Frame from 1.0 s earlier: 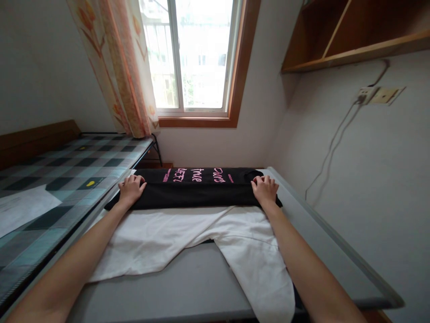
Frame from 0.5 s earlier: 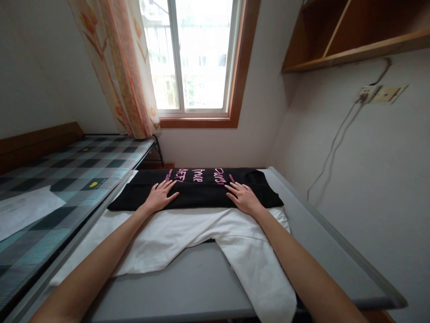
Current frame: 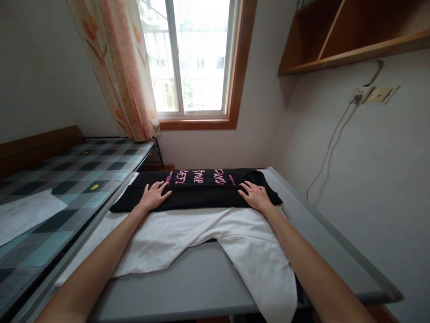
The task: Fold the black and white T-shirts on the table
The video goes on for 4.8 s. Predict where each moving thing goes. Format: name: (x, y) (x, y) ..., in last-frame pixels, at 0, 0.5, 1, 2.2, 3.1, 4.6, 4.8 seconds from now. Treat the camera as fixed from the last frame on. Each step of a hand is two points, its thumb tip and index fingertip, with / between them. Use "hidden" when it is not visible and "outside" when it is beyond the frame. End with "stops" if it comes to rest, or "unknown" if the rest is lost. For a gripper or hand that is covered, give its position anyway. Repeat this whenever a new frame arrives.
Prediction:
black T-shirt with pink lettering: (199, 189) (199, 196) (199, 201) stops
left hand: (170, 192)/(168, 183) (168, 204)/(166, 193) (162, 205)/(161, 203) (165, 194)/(162, 193) (171, 188)/(169, 179) stops
right hand: (239, 191)/(240, 185) (245, 203)/(245, 195) (255, 198)/(258, 201) (238, 193)/(240, 193) (237, 172)/(240, 170) (240, 159)/(238, 156) (232, 167)/(226, 169)

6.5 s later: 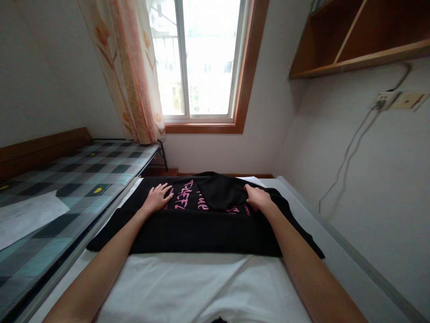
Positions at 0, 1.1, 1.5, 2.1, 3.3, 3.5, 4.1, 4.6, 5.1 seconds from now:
left hand: (173, 194)/(171, 187) (172, 194)/(171, 187) (172, 194)/(171, 187) (212, 175)/(213, 173) (220, 167)/(221, 166) (220, 168)/(221, 168) (220, 170)/(220, 169) (181, 175)/(182, 176) unknown
right hand: (250, 201)/(244, 192) (255, 186)/(252, 180) (255, 181)/(253, 175) (261, 181)/(257, 177) (266, 174)/(264, 170) (266, 175)/(263, 171) (258, 177)/(257, 176) stops

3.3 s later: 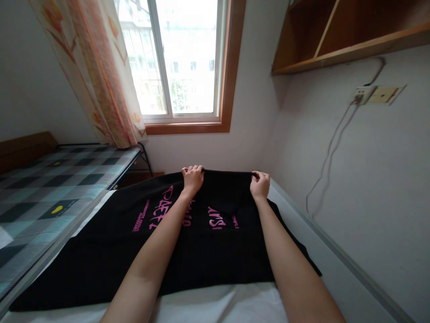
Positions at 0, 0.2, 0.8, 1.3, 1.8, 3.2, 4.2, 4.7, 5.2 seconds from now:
black T-shirt with pink lettering: (183, 231) (183, 233) (184, 233) (183, 233) (184, 232) (182, 235) (181, 242) stops
left hand: (203, 172)/(204, 171) (203, 173)/(204, 173) (204, 175)/(204, 174) (160, 184)/(162, 184) unknown
right hand: (254, 177)/(251, 172) (253, 178)/(250, 173) (245, 180)/(245, 178) (245, 180)/(244, 179) (247, 179)/(246, 178) (259, 189)/(253, 185) (276, 224)/(270, 224) (290, 218)/(282, 213) (278, 214)/(276, 214)

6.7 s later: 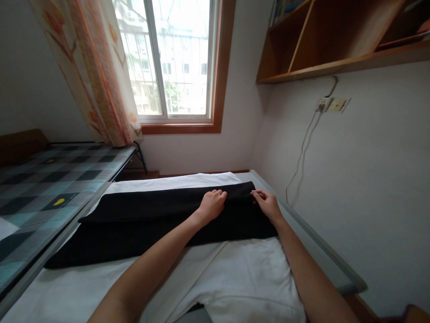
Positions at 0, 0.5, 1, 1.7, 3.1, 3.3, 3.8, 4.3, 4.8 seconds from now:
left hand: (221, 202)/(224, 200) (224, 206)/(228, 206) (228, 207)/(227, 207) (227, 205)/(227, 204) (218, 198)/(221, 197) (217, 200)/(221, 200) (217, 202)/(221, 202) (223, 209)/(222, 202) (220, 210)/(221, 203)
right hand: (251, 192)/(251, 195) (253, 199)/(250, 198) (251, 205)/(246, 199) (254, 197)/(250, 195) (256, 194)/(253, 193) (255, 196)/(253, 194) (256, 195)/(252, 195) (255, 200)/(255, 195) (254, 203)/(253, 199)

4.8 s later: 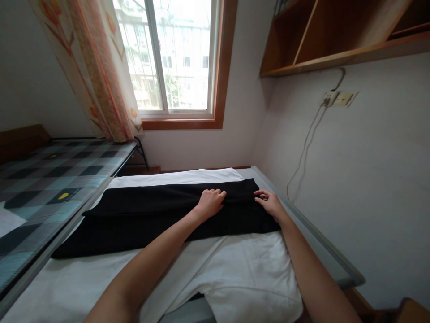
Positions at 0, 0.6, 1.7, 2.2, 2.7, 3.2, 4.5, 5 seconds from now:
black T-shirt with pink lettering: (179, 213) (182, 211) (185, 212) (184, 212) (183, 212) (187, 212) stops
left hand: (221, 205)/(222, 199) (133, 204)/(145, 201) (146, 198)/(146, 196) (178, 199)/(174, 189) (175, 199)/(171, 189) (146, 196)/(142, 188) (110, 204)/(110, 200) unknown
right hand: (255, 198)/(254, 194) (255, 198)/(254, 195) (253, 194)/(252, 191) (205, 191)/(208, 183) (232, 184)/(233, 181) (238, 183)/(240, 180) (221, 189)/(219, 186) (221, 190)/(219, 187)

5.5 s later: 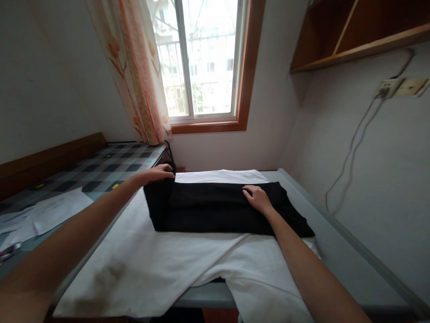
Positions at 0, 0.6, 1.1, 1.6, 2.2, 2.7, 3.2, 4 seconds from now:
left hand: (175, 178)/(173, 173) (214, 194)/(208, 191) (189, 180)/(186, 182) (190, 178)/(183, 184) (189, 180)/(179, 183) (184, 188)/(176, 186) (186, 195)/(177, 184) (186, 199)/(184, 192)
right hand: (244, 191)/(242, 189) (244, 192)/(242, 189) (226, 201)/(224, 193) (205, 229)/(206, 221) (199, 227)/(201, 228) (218, 201)/(221, 202) (273, 187)/(282, 192) (277, 187)/(288, 193)

